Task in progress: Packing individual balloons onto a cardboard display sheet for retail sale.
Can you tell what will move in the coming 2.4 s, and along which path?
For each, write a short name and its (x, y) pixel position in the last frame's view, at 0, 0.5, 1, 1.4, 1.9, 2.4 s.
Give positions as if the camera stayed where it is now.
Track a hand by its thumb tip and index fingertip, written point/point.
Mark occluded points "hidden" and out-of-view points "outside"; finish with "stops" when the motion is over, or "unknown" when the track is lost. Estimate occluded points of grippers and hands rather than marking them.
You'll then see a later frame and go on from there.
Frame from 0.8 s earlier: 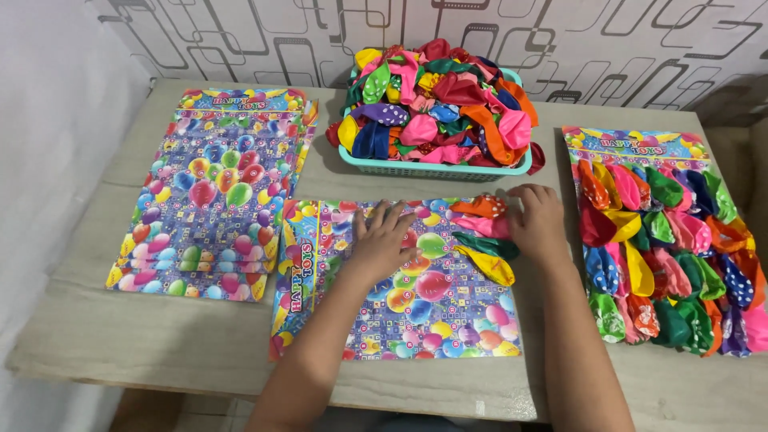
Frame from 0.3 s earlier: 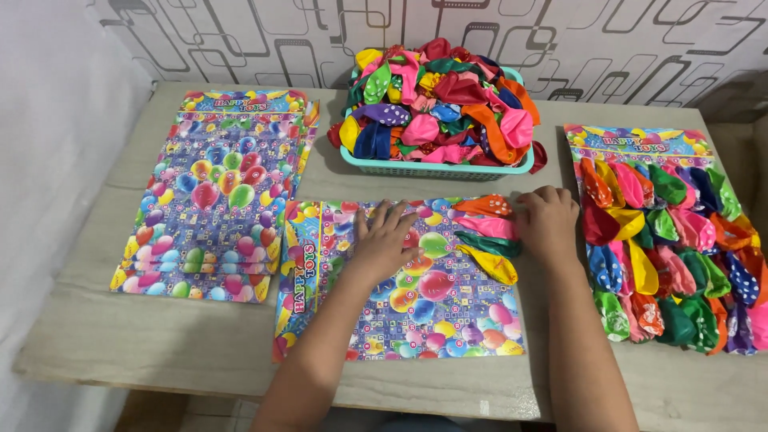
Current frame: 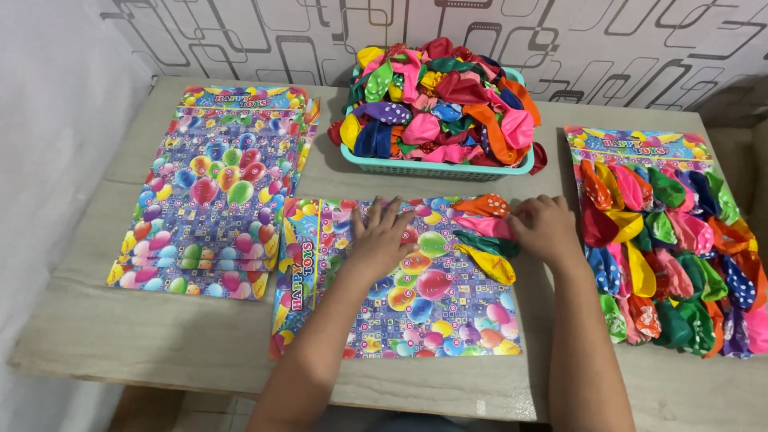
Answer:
yellow balloon: (492, 265) (492, 265) (490, 256) (494, 236) (492, 241) (511, 239)
left hand: (416, 244)/(413, 213) (416, 245)/(413, 213) (425, 264)/(412, 217) (427, 264)/(413, 215) (413, 237)/(412, 206) (371, 199)/(367, 184)
right hand: (510, 218)/(516, 216) (514, 230)/(517, 223) (496, 255)/(508, 250) (516, 233)/(523, 229) (510, 219)/(511, 214) (388, 151)/(376, 146)

